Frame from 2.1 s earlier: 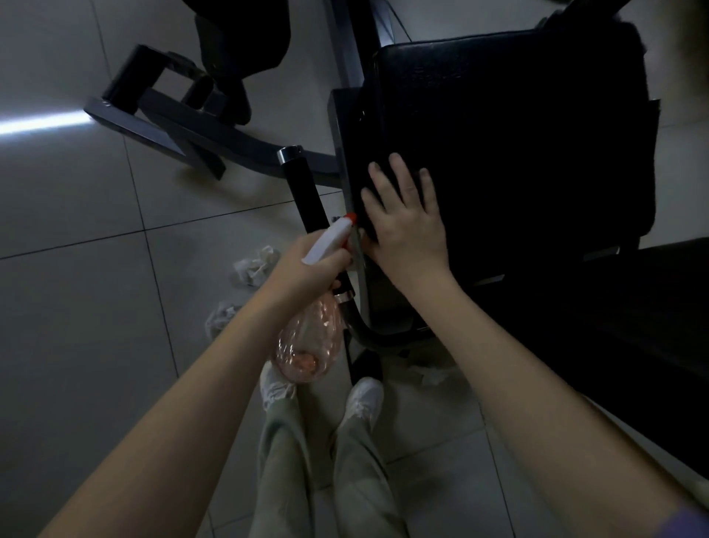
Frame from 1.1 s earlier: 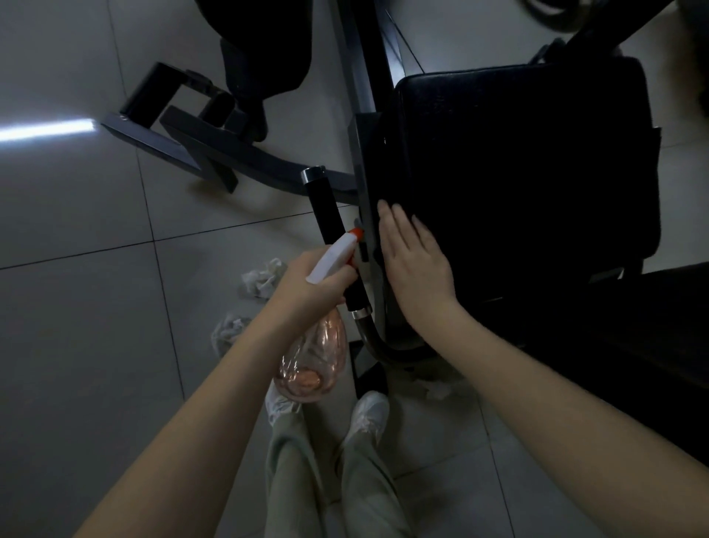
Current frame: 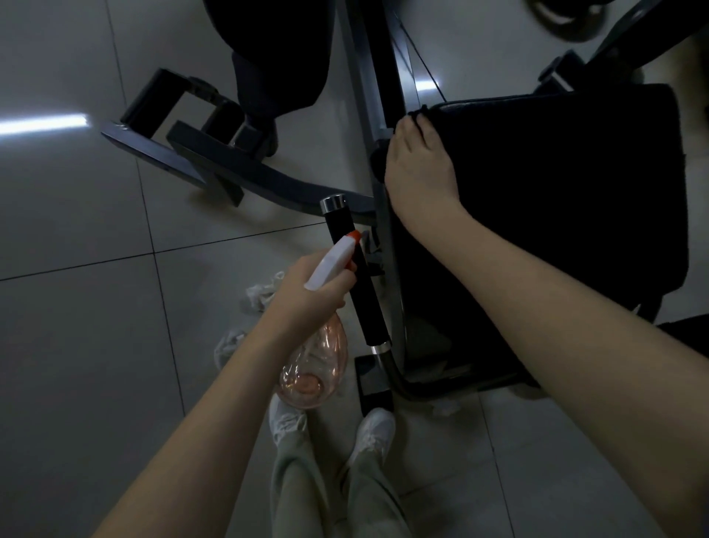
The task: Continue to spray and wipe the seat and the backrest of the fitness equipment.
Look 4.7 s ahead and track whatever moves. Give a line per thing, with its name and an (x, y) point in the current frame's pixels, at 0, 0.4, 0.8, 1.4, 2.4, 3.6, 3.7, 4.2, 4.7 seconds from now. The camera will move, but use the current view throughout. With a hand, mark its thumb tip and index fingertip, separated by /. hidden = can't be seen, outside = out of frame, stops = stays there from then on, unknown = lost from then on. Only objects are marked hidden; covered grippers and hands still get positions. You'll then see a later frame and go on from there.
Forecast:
pink spray bottle with white trigger head: (316, 338) (304, 337) (306, 343) (317, 397) (295, 407) (281, 398) (280, 397) (271, 399) (263, 388)
black cleaning cloth: (401, 139) (368, 223) (398, 238) (426, 312) (365, 312) (350, 259) (348, 265) (343, 257) (346, 207)
left hand: (354, 270)/(349, 279) (325, 265)/(329, 272) (343, 258)/(348, 272) (358, 326)/(346, 338) (318, 335)/(317, 347) (296, 328)/(301, 325) (294, 326)/(299, 329) (287, 332)/(293, 332) (278, 322)/(280, 297)
right hand: (396, 176)/(397, 121) (385, 228)/(380, 214) (410, 224)/(396, 213) (458, 279)/(446, 268) (359, 351)/(381, 298) (332, 263)/(372, 230) (335, 258)/(364, 241) (349, 220)/(358, 216) (359, 164)/(363, 164)

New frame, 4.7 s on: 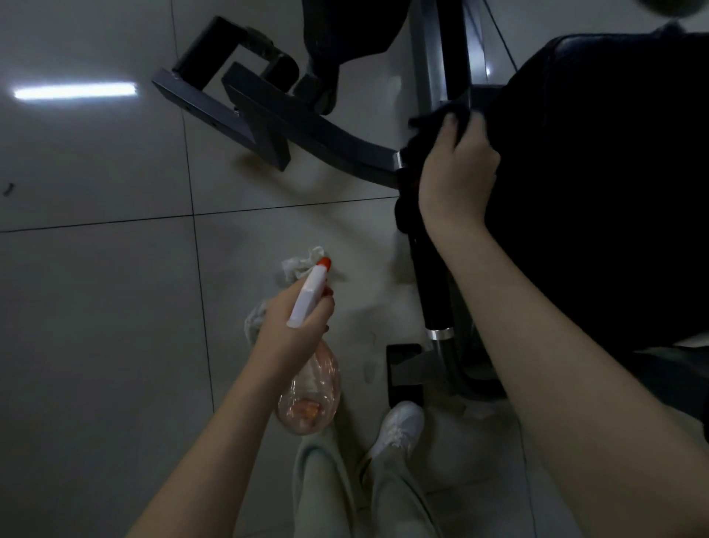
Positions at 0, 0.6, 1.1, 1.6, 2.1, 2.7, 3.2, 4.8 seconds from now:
pink spray bottle with white trigger head: (309, 364) (321, 351) (310, 374) (321, 396) (344, 411) (348, 408) (364, 423) hidden
black cleaning cloth: (421, 166) (398, 171) (415, 207) (422, 273) (436, 348) (439, 227) (440, 285) outside
left hand: (330, 292)/(337, 264) (341, 278)/(351, 271) (330, 295)/(341, 289) (344, 310)/(340, 313) (369, 320)/(363, 327) (361, 314)/(367, 318) (374, 322)/(371, 333) unknown
right hand: (449, 111)/(448, 115) (375, 150)/(381, 157) (396, 221)/(389, 213) (403, 290)/(404, 289) (429, 338)/(432, 330) (421, 217)/(440, 187) (433, 333)/(447, 289) outside

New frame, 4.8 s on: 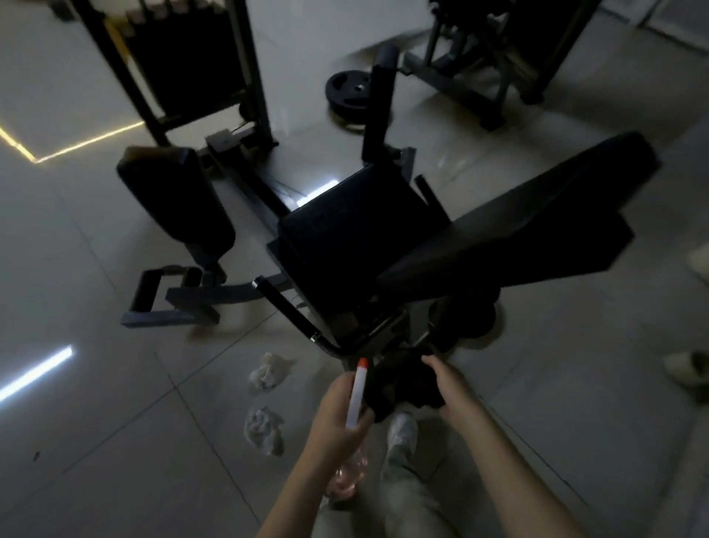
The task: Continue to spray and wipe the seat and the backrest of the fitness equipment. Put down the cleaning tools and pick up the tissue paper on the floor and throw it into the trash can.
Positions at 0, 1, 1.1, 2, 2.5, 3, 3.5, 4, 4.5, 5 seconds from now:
pink spray bottle with white trigger head: (350, 449) (670, 467) (688, 466) (670, 399) (654, 405) (647, 413) stops
black cleaning cloth: (408, 383) outside outside (708, 456) (669, 448) (661, 444) (669, 444) stops
left hand: (376, 402)/(375, 373) outside outside outside/(707, 374) (688, 414)/(682, 387) (667, 412)/(675, 392) (631, 377)/(617, 367) (555, 366)/(542, 363) (468, 399)/(450, 389) (430, 385)/(417, 377)

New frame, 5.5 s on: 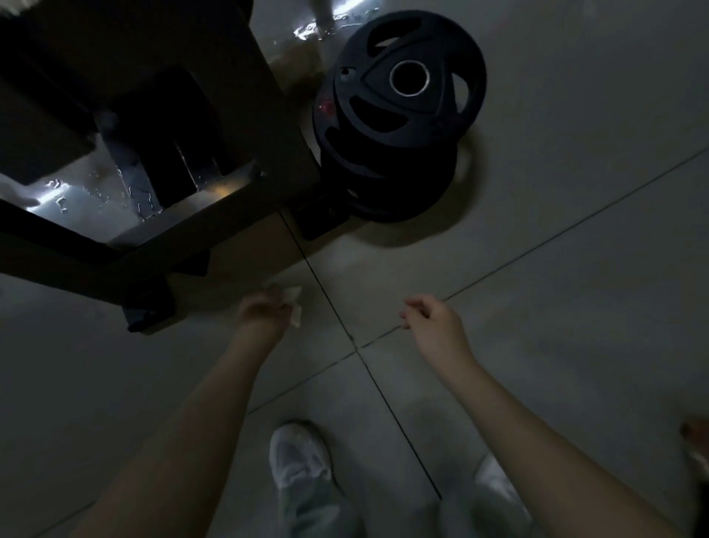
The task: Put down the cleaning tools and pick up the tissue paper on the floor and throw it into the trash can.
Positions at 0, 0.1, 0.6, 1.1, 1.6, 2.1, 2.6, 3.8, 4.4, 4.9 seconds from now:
small white tissue scrap: (289, 304) (316, 305) outside hidden hidden hidden hidden hidden hidden hidden
left hand: (286, 303)/(290, 303) (313, 301)/(305, 310) (702, 258)/(658, 251) unknown
right hand: (407, 309)/(400, 302) (441, 309)/(432, 307) outside unknown

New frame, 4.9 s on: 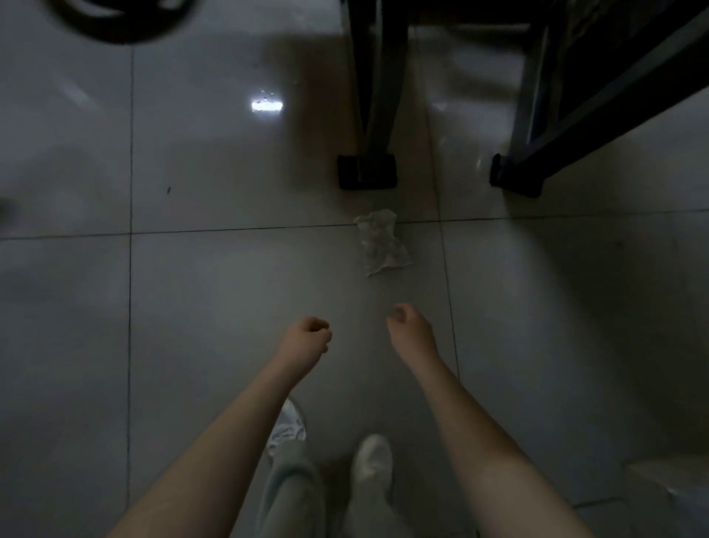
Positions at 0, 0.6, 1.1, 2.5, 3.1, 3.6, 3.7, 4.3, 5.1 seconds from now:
large crumpled white tissue: (381, 242) (380, 240) (384, 265) outside outside outside outside outside hidden
left hand: (325, 334)/(324, 327) (327, 286)/(328, 282) (319, 279)/(324, 271) outside outside outside outside outside outside
right hand: (391, 319)/(395, 306) (370, 265)/(387, 241) (380, 270)/(381, 272) outside outside outside outside outside outside

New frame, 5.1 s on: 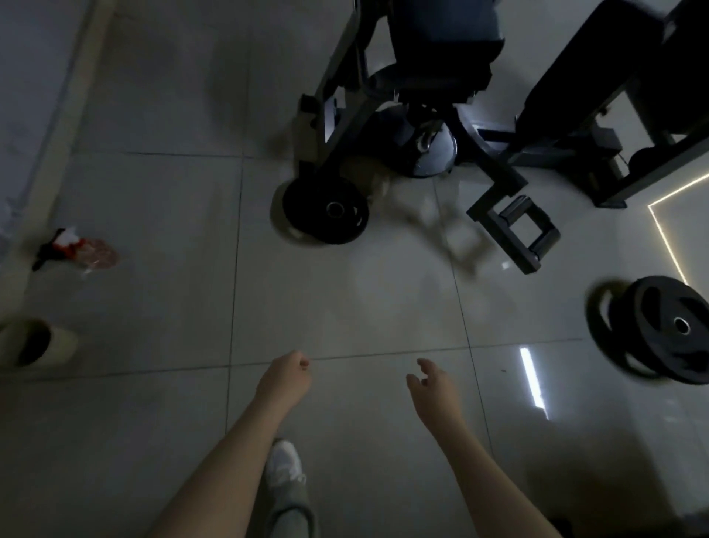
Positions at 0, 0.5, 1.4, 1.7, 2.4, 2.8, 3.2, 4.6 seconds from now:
crumpled white tissue: (374, 183) (374, 183) (374, 183) (374, 183) (384, 198) (386, 211) (363, 196) outside
left hand: (300, 365)/(304, 363) (357, 265)/(356, 268) (359, 213)/(361, 210) (353, 200)/(354, 195) (345, 211)/(345, 204) (345, 242)/(344, 235) (322, 242)/(318, 237) outside
right hand: (411, 375)/(419, 360) (422, 257)/(424, 254) (392, 222)/(394, 213) (385, 210)/(382, 194) (397, 215)/(392, 211) (394, 218)/(389, 218) (371, 202)/(367, 205) outside

